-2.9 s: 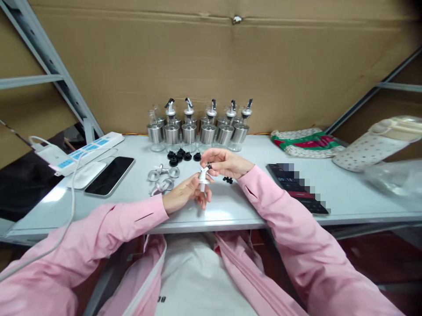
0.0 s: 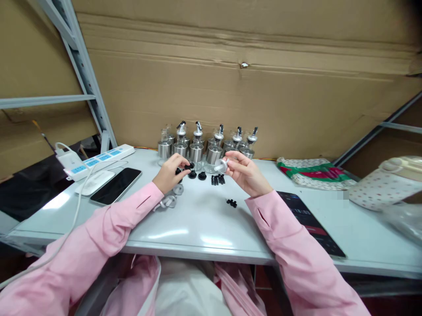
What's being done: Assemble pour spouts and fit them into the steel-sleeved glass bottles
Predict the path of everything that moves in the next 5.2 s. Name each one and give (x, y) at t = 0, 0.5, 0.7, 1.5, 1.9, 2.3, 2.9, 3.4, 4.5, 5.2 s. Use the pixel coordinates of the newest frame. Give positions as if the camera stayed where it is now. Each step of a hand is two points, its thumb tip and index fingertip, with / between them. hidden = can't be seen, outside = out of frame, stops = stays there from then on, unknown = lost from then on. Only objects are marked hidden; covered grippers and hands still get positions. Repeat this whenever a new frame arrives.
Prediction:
silver pour spout: (222, 166) (213, 183) (212, 183) (211, 188) (211, 191) (209, 192) (209, 192) (209, 187) (203, 177) (201, 183)
black ribbed stopper: (179, 171) (207, 191) (205, 191) (205, 202) (206, 203) (203, 203) (204, 202) (204, 197) (203, 180) (201, 187)
left hand: (190, 170)/(189, 167) (206, 198)/(205, 193) (206, 198)/(204, 192) (208, 216)/(217, 189) (210, 216)/(216, 194) (207, 216)/(213, 192) (209, 211)/(212, 194) (206, 203)/(211, 192) (201, 188)/(204, 175) (199, 191)/(201, 183)
right hand: (228, 163)/(227, 156) (218, 179)/(216, 171) (217, 180)/(217, 172) (212, 189)/(209, 178) (214, 188)/(210, 179) (215, 189)/(210, 182) (214, 189)/(210, 182) (211, 187)/(210, 180) (205, 186)/(204, 176) (202, 192)/(203, 182)

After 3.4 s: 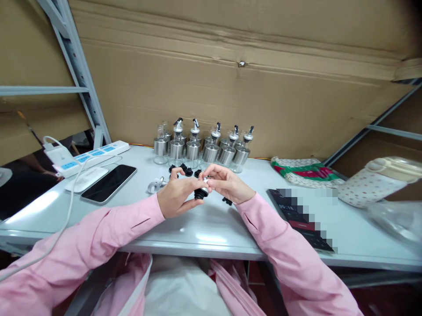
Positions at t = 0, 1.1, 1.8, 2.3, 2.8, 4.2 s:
silver pour spout: (205, 184) (200, 174) (198, 180) (196, 184) (196, 187) (201, 173)
black ribbed stopper: (200, 194) (200, 178) (197, 185) (195, 188) (195, 190) (203, 176)
left hand: (202, 200)/(207, 189) (197, 185)/(200, 172) (195, 188)/(197, 180) (194, 194)/(194, 185) (192, 197)/(193, 188) (188, 173)/(192, 166)
right hand: (208, 184)/(206, 177) (201, 183)/(200, 173) (198, 189)/(200, 179) (201, 196)/(200, 184) (199, 197)/(203, 188) (204, 179)/(207, 173)

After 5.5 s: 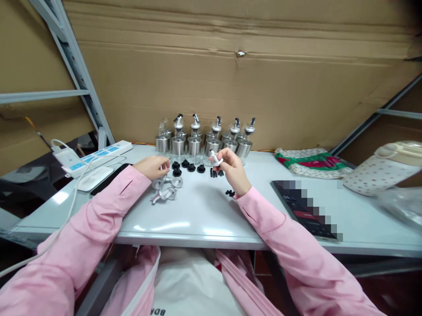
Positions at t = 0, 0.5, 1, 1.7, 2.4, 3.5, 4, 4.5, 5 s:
silver pour spout: (216, 159) (228, 162) (226, 165) (227, 168) (207, 176) (207, 180) (207, 181) stops
black ribbed stopper: (218, 164) hidden hidden hidden (206, 185) hidden hidden hidden hidden
black spout lever: hidden hidden hidden (226, 173) (203, 173) (202, 181) (204, 183) stops
left hand: (168, 170)/(167, 170) (172, 176)/(172, 174) (172, 175)/(173, 174) (174, 173)/(174, 172) (199, 184)/(200, 181) stops
right hand: (220, 165)/(221, 160) (225, 166)/(225, 162) (228, 170)/(222, 164) (228, 171)/(224, 172) (201, 182)/(200, 178) (194, 190)/(202, 183) (194, 189)/(203, 185) (194, 189)/(204, 189) (194, 190)/(205, 189)

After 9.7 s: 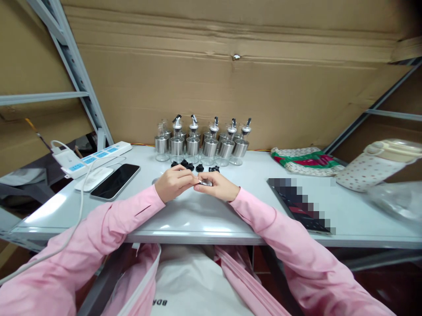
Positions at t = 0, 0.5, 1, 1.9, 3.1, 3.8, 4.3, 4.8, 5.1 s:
left hand: (197, 184)/(198, 184) (197, 185)/(198, 185) (196, 181)/(199, 180) (202, 179)/(195, 183) (199, 179)/(193, 185) (200, 179)/(194, 189) (201, 183)/(193, 194) (199, 180)/(193, 192) (195, 178)/(192, 185)
right hand: (193, 189)/(203, 188) (194, 188)/(204, 189) (196, 185)/(203, 185) (195, 185)/(202, 182) (194, 185)/(202, 182) (196, 186)/(203, 186) (193, 190)/(200, 183) (194, 187)/(198, 181) (203, 180)/(198, 179)

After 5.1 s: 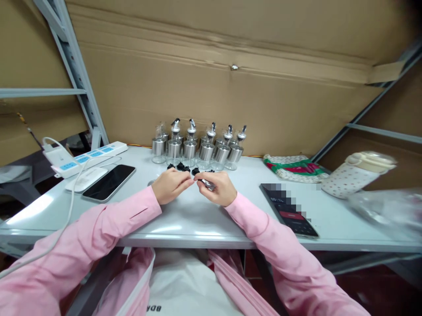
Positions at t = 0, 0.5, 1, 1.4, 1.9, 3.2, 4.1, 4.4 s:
silver pour spout: (207, 183) (211, 177) (229, 159) (232, 162) (224, 163) (215, 164) (210, 160) (159, 110)
black ribbed stopper: hidden hidden hidden hidden (222, 168) (211, 174) (208, 169) (160, 119)
steel-sleeved glass bottle: (158, 147) (158, 147) (158, 147) (185, 163) (203, 200) (201, 204) (202, 191) (164, 141)
black spout lever: (204, 183) (208, 176) (225, 157) (232, 161) hidden hidden hidden (154, 103)
small black spout cap: hidden hidden hidden hidden hidden (225, 156) (218, 148) (161, 100)
left hand: (193, 181)/(188, 188) (182, 162)/(183, 154) (163, 138)/(160, 137) (197, 144)/(192, 125) (218, 192)/(208, 147) (216, 192)/(205, 172) (213, 175)/(201, 161) (168, 123)/(157, 116)
right hand: (200, 184)/(195, 182) (205, 176)/(210, 181) (221, 163)/(230, 151) (229, 168)/(232, 158) (218, 176)/(227, 162) (215, 180)/(206, 164) (238, 180)/(243, 144) (238, 171)/(243, 148)

